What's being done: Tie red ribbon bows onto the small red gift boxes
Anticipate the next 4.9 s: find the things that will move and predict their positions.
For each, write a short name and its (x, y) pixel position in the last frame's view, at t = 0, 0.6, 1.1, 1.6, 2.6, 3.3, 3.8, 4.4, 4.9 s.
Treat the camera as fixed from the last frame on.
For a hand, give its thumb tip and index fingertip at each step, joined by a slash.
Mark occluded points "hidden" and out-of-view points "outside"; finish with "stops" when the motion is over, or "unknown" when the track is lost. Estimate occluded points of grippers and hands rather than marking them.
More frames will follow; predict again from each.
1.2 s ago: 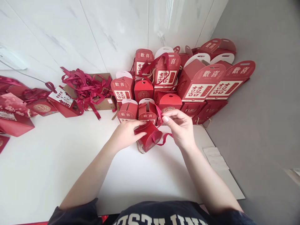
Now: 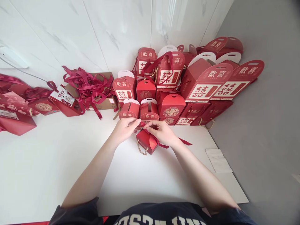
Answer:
small red gift box with rope handles: (148, 140) (148, 137) (148, 137) (150, 138) (152, 139) (150, 140) (149, 141) (152, 146) (158, 145)
red satin ribbon: (158, 142) (142, 126) (153, 131) (150, 133) (150, 133) (149, 136) (149, 134) (164, 126) (162, 106)
left hand: (143, 121)/(144, 124) (101, 116)/(96, 121) (144, 128)/(140, 130) (144, 124)/(139, 135) (140, 137)/(139, 140) (133, 143)/(129, 144) unknown
right hand: (147, 128)/(143, 130) (167, 127)/(166, 131) (165, 137)/(167, 137) (166, 129)/(163, 131) (166, 130)/(171, 137) (165, 132)/(168, 138) (183, 125)/(186, 130) (186, 101)/(188, 104) (173, 85)/(173, 93)

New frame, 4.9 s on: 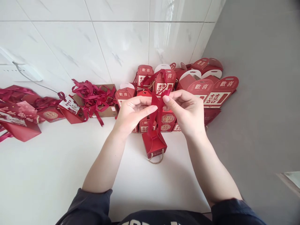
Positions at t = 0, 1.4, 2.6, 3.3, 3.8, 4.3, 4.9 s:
small red gift box with rope handles: (154, 144) (157, 147) (156, 149) (158, 149) (158, 147) (156, 148) (154, 148)
red satin ribbon: (156, 112) (161, 118) (159, 132) (164, 134) (150, 145) (142, 152) (155, 142)
left hand: (158, 107)/(154, 105) (157, 147)/(159, 141) (158, 145)/(159, 145) (159, 140)/(161, 143) (161, 140)/(158, 145) unknown
right hand: (163, 97)/(165, 102) (164, 103)/(166, 108) (159, 138)/(158, 138) (171, 132)/(172, 134) (132, 157)/(132, 162) (148, 143)/(148, 142) (159, 141)/(164, 142)

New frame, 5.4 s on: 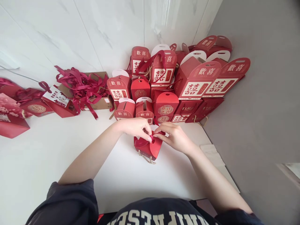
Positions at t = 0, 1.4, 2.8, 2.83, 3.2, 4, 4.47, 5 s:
red satin ribbon: (152, 137) (152, 139) (154, 143) (154, 143) (154, 143) (154, 143) (155, 141) (161, 133)
right hand: (156, 135)/(156, 136) (155, 143)/(153, 144) (158, 136)/(155, 136) (158, 136)/(155, 135) (160, 137)/(155, 130) (158, 139)/(154, 134) (156, 137)/(157, 134) (178, 127)/(175, 122)

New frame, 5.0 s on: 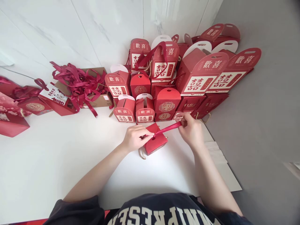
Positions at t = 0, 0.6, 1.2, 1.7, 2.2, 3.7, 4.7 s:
red satin ribbon: (162, 131) (159, 135) (154, 136) (154, 137) (154, 137) (154, 136) (154, 139)
left hand: (152, 135)/(153, 136) (152, 135)/(153, 138) (143, 137)/(144, 138) (150, 137)/(147, 142) (147, 140)/(142, 146) (143, 140)/(139, 143) (142, 153)/(143, 153)
right hand: (179, 124)/(177, 120) (158, 130)/(160, 137) (160, 132)/(164, 138) (161, 134)/(167, 141) (163, 133)/(168, 140) (165, 131)/(173, 138) (161, 133)/(167, 140)

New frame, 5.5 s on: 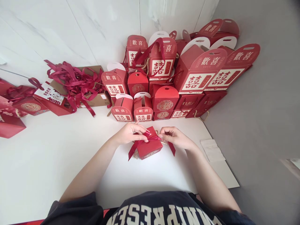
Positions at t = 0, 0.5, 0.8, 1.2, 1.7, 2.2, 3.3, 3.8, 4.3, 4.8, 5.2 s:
red satin ribbon: (151, 138) (149, 138) (144, 139) (146, 139) (144, 139) (146, 140) (146, 140) (149, 136) (148, 140) (147, 142) (147, 142)
left hand: (148, 138)/(148, 139) (150, 143)/(149, 140) (150, 143)/(149, 141) (149, 140)/(148, 142) (150, 141)/(144, 138) (149, 137)/(146, 138) (142, 140)/(148, 141) (145, 137)/(147, 139) (144, 137)/(146, 139) (140, 142)/(137, 145) (142, 142)/(140, 146)
right hand: (160, 135)/(164, 141) (154, 139)/(149, 139) (150, 139)/(144, 137) (152, 135)/(151, 134) (150, 134)/(151, 135) (150, 138)/(152, 138) (153, 138)/(148, 138) (153, 136)/(148, 135) (151, 138)/(151, 139) (150, 141)/(150, 141) (152, 140)/(153, 142)

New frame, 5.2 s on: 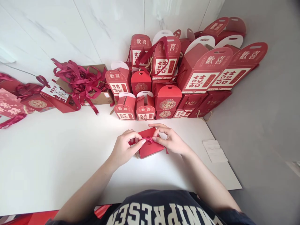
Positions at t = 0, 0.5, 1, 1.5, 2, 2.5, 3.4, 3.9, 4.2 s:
left hand: (144, 140)/(142, 143) (136, 137)/(135, 141) (140, 143)/(145, 144) (144, 142)/(140, 139) (142, 142)/(140, 139) (142, 143)/(137, 138) (144, 144)/(139, 140) (146, 139)/(140, 143) (148, 145)/(136, 139)
right hand: (154, 138)/(154, 140) (161, 135)/(163, 137) (159, 130)/(157, 129) (156, 134)/(157, 138) (156, 132)/(157, 138) (156, 133)/(157, 139) (156, 133)/(157, 140) stops

